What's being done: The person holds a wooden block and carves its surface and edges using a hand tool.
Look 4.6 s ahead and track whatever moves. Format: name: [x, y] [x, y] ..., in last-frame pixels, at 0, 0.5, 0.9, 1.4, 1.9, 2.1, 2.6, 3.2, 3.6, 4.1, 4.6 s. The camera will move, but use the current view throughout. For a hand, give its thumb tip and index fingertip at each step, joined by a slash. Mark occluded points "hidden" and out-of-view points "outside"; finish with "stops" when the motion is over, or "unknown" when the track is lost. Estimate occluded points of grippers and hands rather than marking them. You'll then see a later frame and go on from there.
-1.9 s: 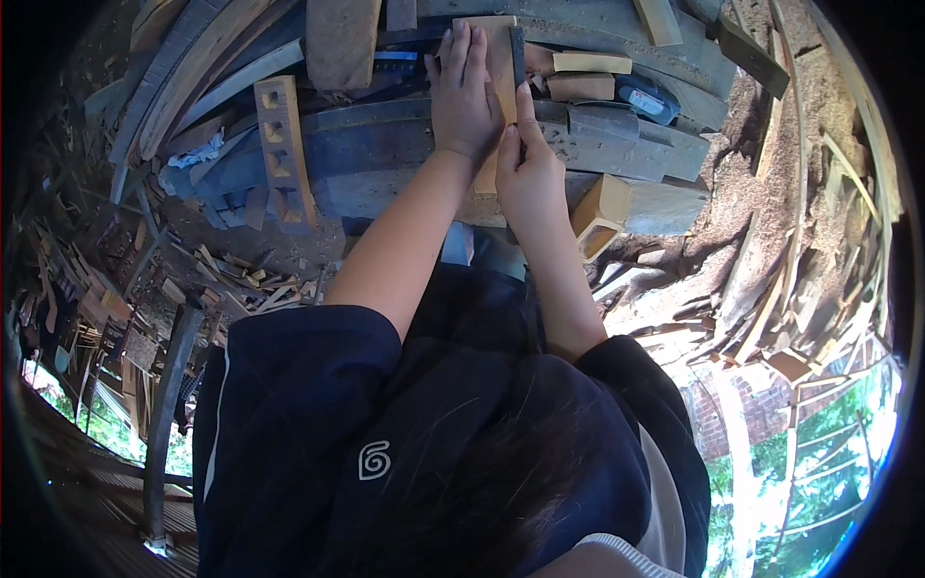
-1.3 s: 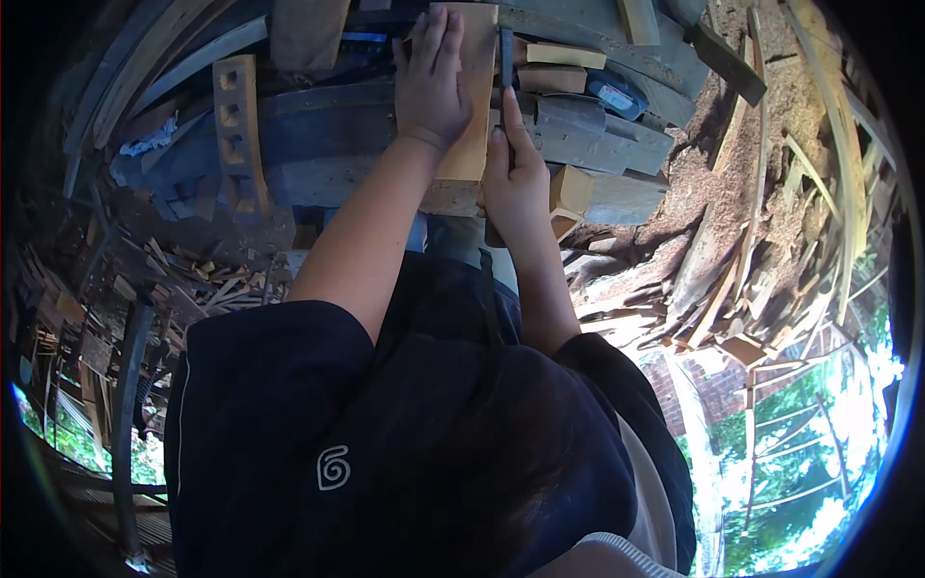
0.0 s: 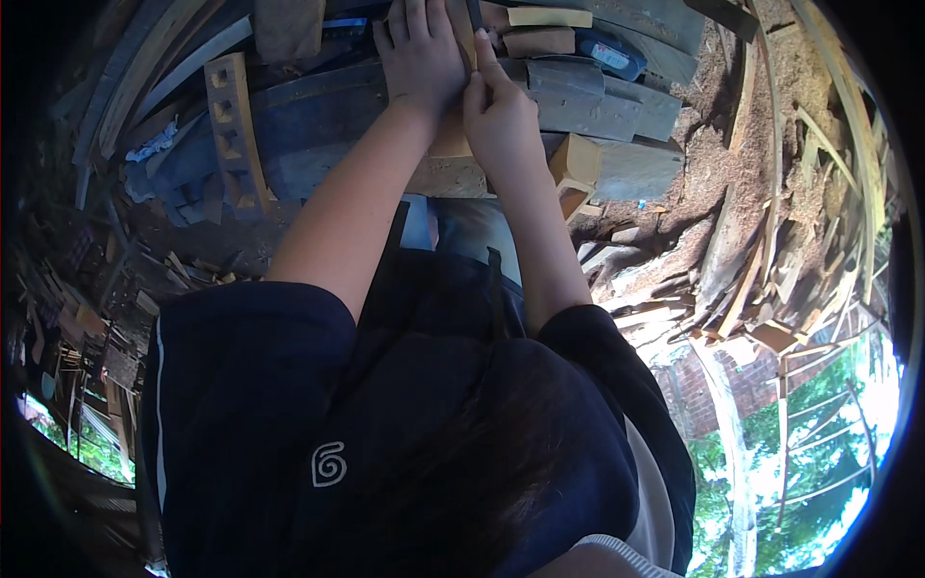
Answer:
flat rectangular wooden block: [460, 69] [453, 70] [456, 76] [444, 79] [443, 75] [444, 74] [457, 75] [464, 72] [457, 73] [447, 74] [439, 75]
left hand: [459, 29]/outside [436, 7]/outside outside outside outside outside stops
right hand: [475, 80]/[481, 41] [480, 49]/[480, 17] [484, 88]/[481, 49] [465, 84]/[466, 48] [468, 73]/[461, 47] [472, 73]/[479, 36] [492, 71]/[510, 31] [477, 82]/[493, 99] [467, 80]/[484, 98] [475, 74]/[493, 93] [467, 68]/[481, 88]

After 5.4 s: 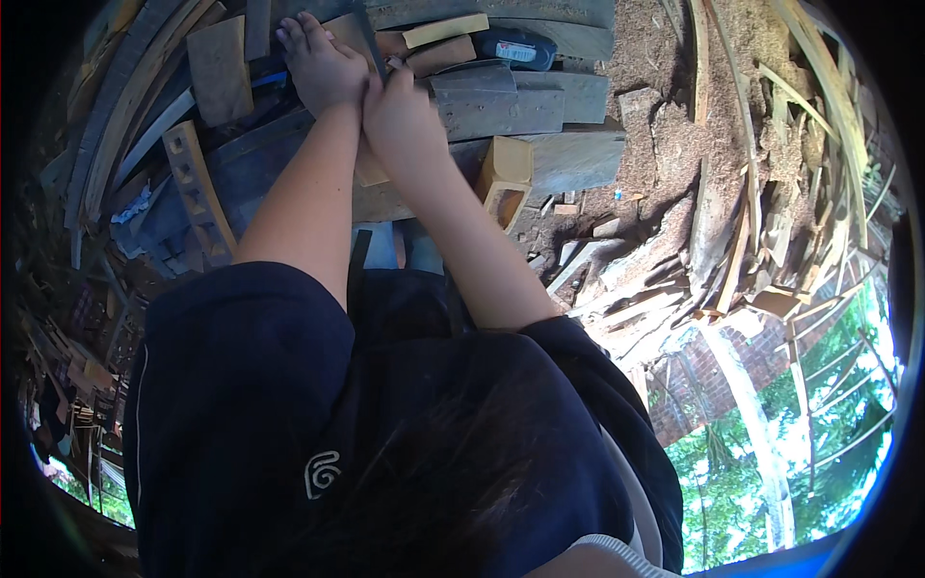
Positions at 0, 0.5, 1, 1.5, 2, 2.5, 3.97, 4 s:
metal file with dark wooden handle: [371, 40] [411, 53] [408, 28] [409, 2] [421, 4] outside [393, 84] [390, 85]
flat rectangular wooden block: [360, 104] [389, 103] [390, 100] [391, 98] hidden hidden [385, 102] [383, 103]
left hand: [329, 32]/[303, 12] [354, 44]/[319, 14] unknown
right hand: [367, 85]/[395, 90] [412, 84]/[429, 101] [419, 57]/[447, 67] [420, 17]/[454, 20] [438, 17]/[468, 23] [460, 6]/[485, 19] [404, 107]/[400, 145] [402, 106]/[396, 145]

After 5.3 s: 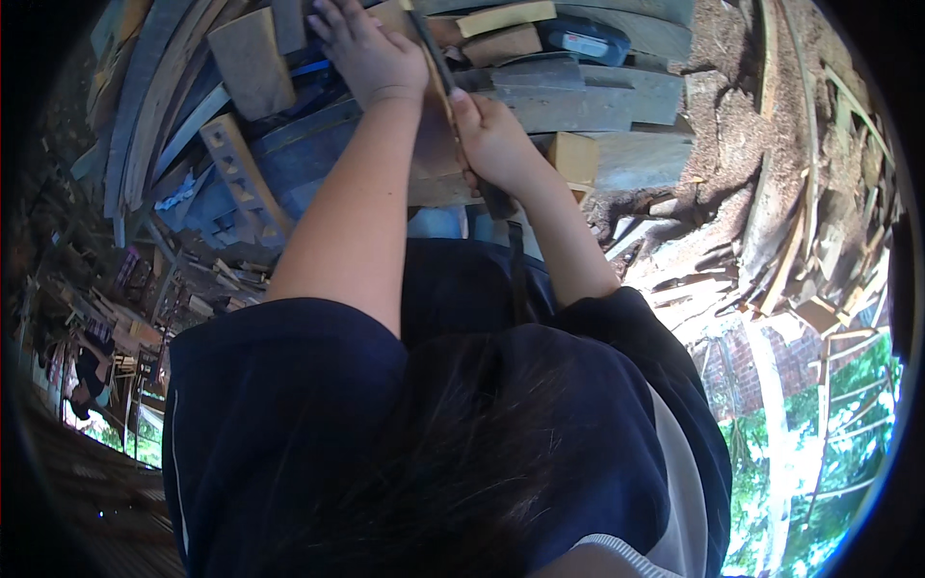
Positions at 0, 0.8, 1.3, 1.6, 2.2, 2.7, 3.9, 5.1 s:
metal file with dark wooden handle: [439, 68] [427, 48] [439, 60] [437, 58] [434, 65] [445, 65] [454, 125] [452, 117]
flat rectangular wooden block: [432, 95] [420, 93] [434, 89] [435, 89] [428, 92] [437, 93] [414, 87] [416, 89]
left hand: [379, 23]/outside [371, 21]/outside [382, 25]/outside [395, 32]/outside [387, 30]/outside [396, 35]/outside [367, 12]/outside [363, 17]/outside
right hand: [455, 90]/[452, 125] [440, 80]/[429, 122] [460, 87]/[455, 131] [454, 84]/[448, 130] [454, 91]/[454, 135] [449, 94]/[462, 117] [469, 164]/[479, 159] [461, 159]/[479, 166]

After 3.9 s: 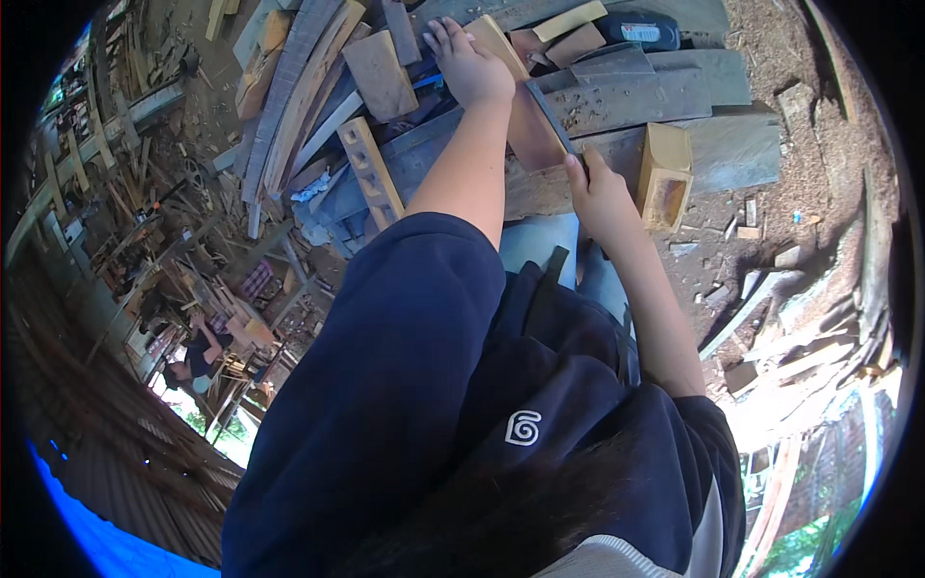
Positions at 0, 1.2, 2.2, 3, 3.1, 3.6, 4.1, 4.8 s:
metal file with dark wooden handle: [554, 124] [552, 118] [557, 127] [546, 99] [554, 121] [548, 112] [554, 110] [552, 95]
right hand: [569, 156]/[583, 161] [563, 153]/[582, 165] [575, 178]/[594, 187] [562, 144]/[582, 159] [567, 166]/[586, 179] [557, 154]/[578, 169] [565, 156]/[588, 170] [561, 138]/[585, 148]

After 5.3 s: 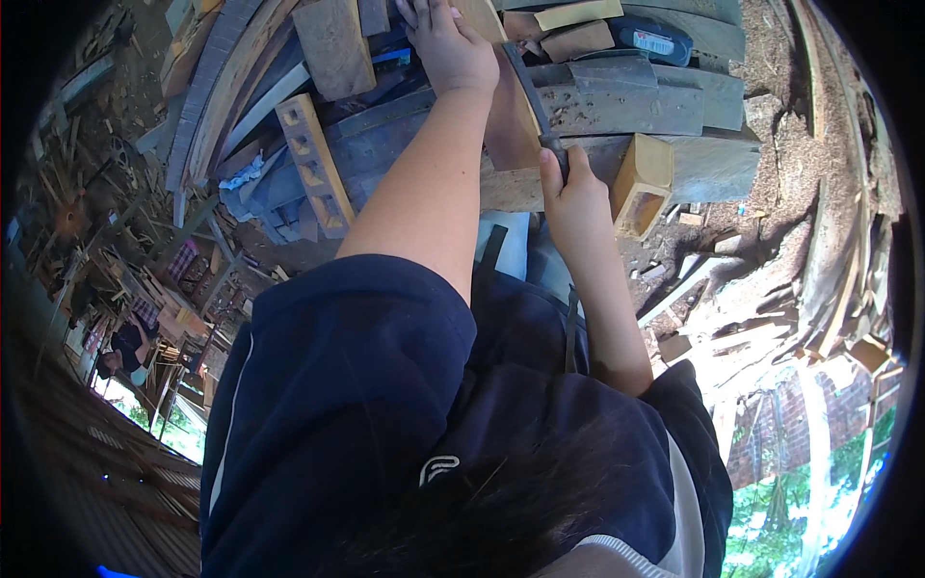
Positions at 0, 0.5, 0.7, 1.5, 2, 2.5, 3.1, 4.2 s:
metal file with dark wooden handle: [536, 101] [528, 69] [526, 81] [523, 68] [526, 88] [526, 58] [510, 33] [531, 90]
right hand: [542, 152]/[561, 159] [537, 118]/[560, 125] [536, 130]/[556, 142] [534, 114]/[553, 129] [536, 134]/[552, 144] [530, 100]/[553, 112] [518, 74]/[544, 94] [537, 140]/[561, 156]

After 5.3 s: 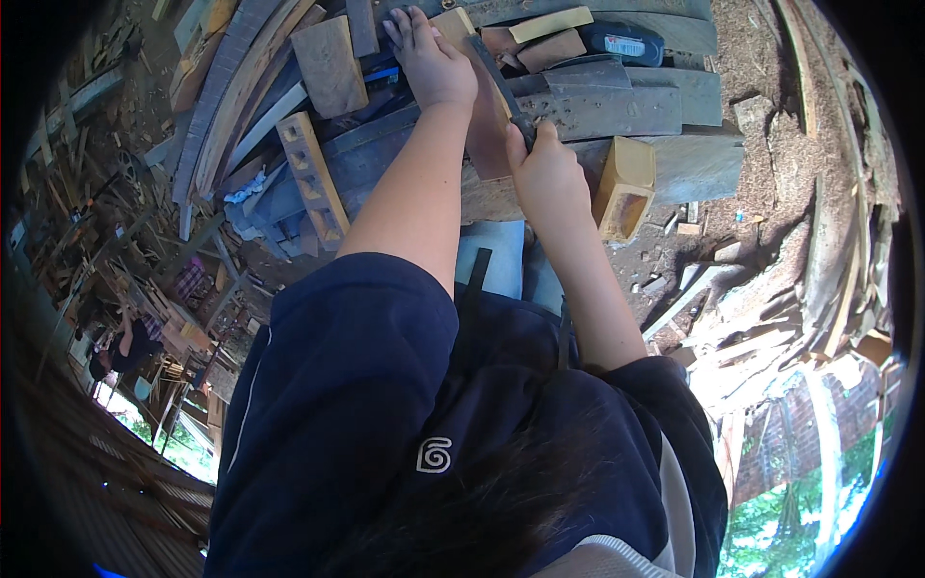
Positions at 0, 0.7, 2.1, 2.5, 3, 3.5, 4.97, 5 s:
metal file with dark wooden handle: [503, 87] [584, 112] [544, 105] [706, 125] [514, 100] [517, 115] stops
right hand: [510, 130]/[539, 146] [561, 115]/[552, 133] [536, 149]/[535, 156] [581, 233]/[603, 160] [531, 131]/[533, 150] [533, 155]/[541, 158] [522, 155]/[542, 165] [522, 157]/[542, 167]

